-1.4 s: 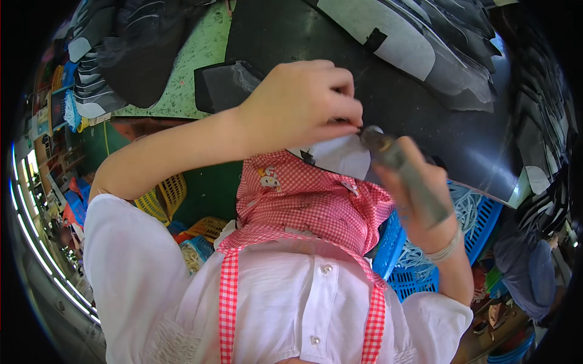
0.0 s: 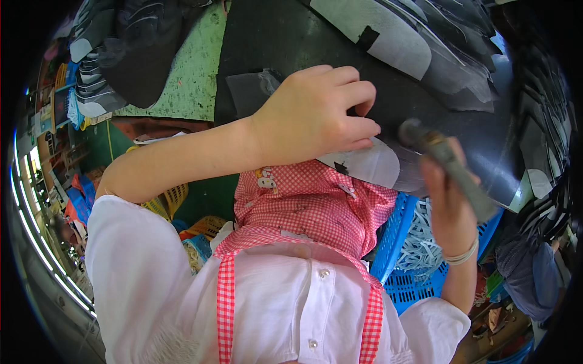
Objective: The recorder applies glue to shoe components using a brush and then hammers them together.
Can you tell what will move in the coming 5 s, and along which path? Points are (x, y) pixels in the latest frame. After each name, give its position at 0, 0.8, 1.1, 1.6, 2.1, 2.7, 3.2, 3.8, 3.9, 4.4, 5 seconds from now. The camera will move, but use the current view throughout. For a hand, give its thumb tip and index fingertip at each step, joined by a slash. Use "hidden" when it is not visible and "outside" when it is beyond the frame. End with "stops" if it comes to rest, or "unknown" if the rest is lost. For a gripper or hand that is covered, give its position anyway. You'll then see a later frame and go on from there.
hammer with wooden handle: (442, 155) (417, 122) (373, 136) (404, 113) (459, 169) (432, 134) (410, 129) (390, 125) (408, 126) (383, 133) (542, 120)
black shoe upper with white patch: (351, 159) (318, 149) (312, 146) (321, 146) (396, 159) (387, 161) (380, 163) (370, 163) (377, 164) (369, 164) (258, 62)
left hand: (360, 141)/(371, 130) (310, 119)/(320, 113) (294, 110)/(303, 103) (283, 106)/(291, 98) (357, 136)/(372, 122) (333, 126)/(347, 120) (319, 120)/(328, 111) (314, 127)/(320, 119) (315, 128)/(322, 119) (313, 143)/(317, 130) (209, 134)/(206, 76)
right hand: (425, 168)/(428, 163) (377, 149)/(391, 142) (354, 151)/(365, 143) (379, 140)/(385, 130) (444, 168)/(446, 154) (410, 152)/(406, 138) (391, 143)/(393, 133) (378, 143)/(380, 136) (377, 140)/(381, 135) (363, 143)/(367, 136) (540, 119)/(532, 106)

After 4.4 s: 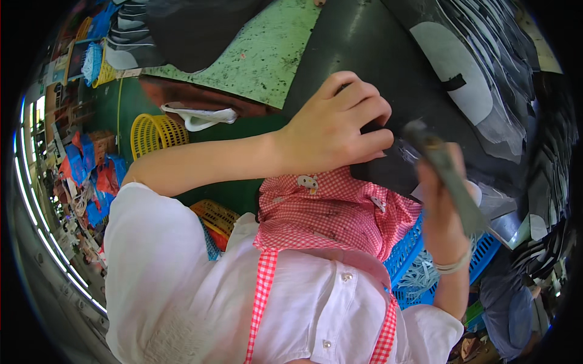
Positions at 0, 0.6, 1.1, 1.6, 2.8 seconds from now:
hammer with wooden handle: (439, 162) (552, 176) (527, 102) (537, 113) (490, 185)
black shoe upper with white patch: (414, 185) (355, 65) (226, 43) stops
black shoe upper with white patch: (455, 73) (455, 73) (432, 45) (335, 177) (373, 170)
left hand: (371, 154)/(381, 144) (274, 120)/(305, 58) (480, 122)/(498, 92) (398, 178)/(384, 157) (424, 155)/(435, 153)
right hand: (421, 167)/(425, 161) (551, 176)/(547, 163) (522, 106)/(514, 87) (523, 113)/(518, 100) (465, 189)/(468, 184)

